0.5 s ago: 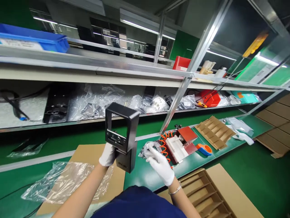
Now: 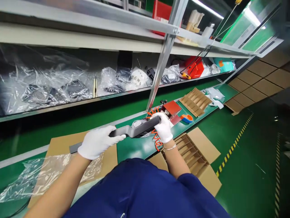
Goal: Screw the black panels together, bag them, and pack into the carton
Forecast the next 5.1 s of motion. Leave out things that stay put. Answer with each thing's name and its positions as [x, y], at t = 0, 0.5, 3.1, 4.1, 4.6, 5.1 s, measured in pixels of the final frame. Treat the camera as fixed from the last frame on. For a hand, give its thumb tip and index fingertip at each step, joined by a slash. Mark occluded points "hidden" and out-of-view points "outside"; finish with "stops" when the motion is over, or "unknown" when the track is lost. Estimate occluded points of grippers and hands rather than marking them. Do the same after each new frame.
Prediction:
long black plastic panel: [125, 131] [136, 125] hidden hidden [109, 133] [100, 121]
clear plastic bag: [45, 174] [45, 174] [57, 168] [109, 136] [114, 140] [102, 118]
left hand: [122, 135]/[113, 134] [85, 128]/[97, 134] [97, 146]/[96, 151] [129, 145]/[127, 148] [95, 126]/[102, 125] [111, 128]/[105, 121]
right hand: [153, 124]/[152, 115] [169, 122]/[173, 121] unknown

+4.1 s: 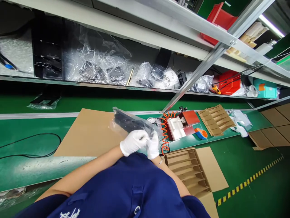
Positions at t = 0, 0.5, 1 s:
long black plastic panel: hidden [133, 122] [130, 108]
clear plastic bag: [135, 124] [135, 129] [131, 107]
left hand: [146, 139]/[144, 141] [125, 111]/[128, 112] [137, 118]/[132, 109]

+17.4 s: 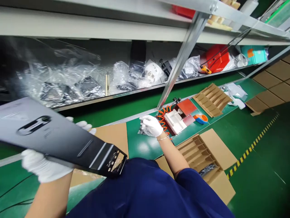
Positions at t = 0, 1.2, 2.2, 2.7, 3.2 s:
long black plastic panel: [63, 138] [82, 158] [170, 132] [191, 142] hidden
left hand: [27, 140]/[68, 118] [47, 147]/[65, 131] [124, 142]/[127, 137] [135, 141]/[134, 139] [139, 143]/[132, 140]
right hand: [142, 120]/[141, 119] [46, 120]/[51, 114] [191, 152]/[189, 147] [206, 158]/[204, 156] unknown

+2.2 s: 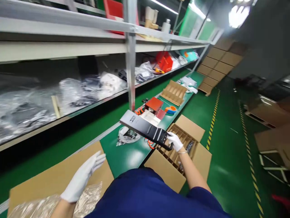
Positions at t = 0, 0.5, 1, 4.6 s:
long black plastic panel: [146, 129] [168, 131] hidden hidden
left hand: [95, 156]/[101, 152] [111, 151]/[112, 151] [114, 151]/[110, 153] unknown
right hand: [167, 138]/[165, 135] [182, 139]/[180, 138] unknown

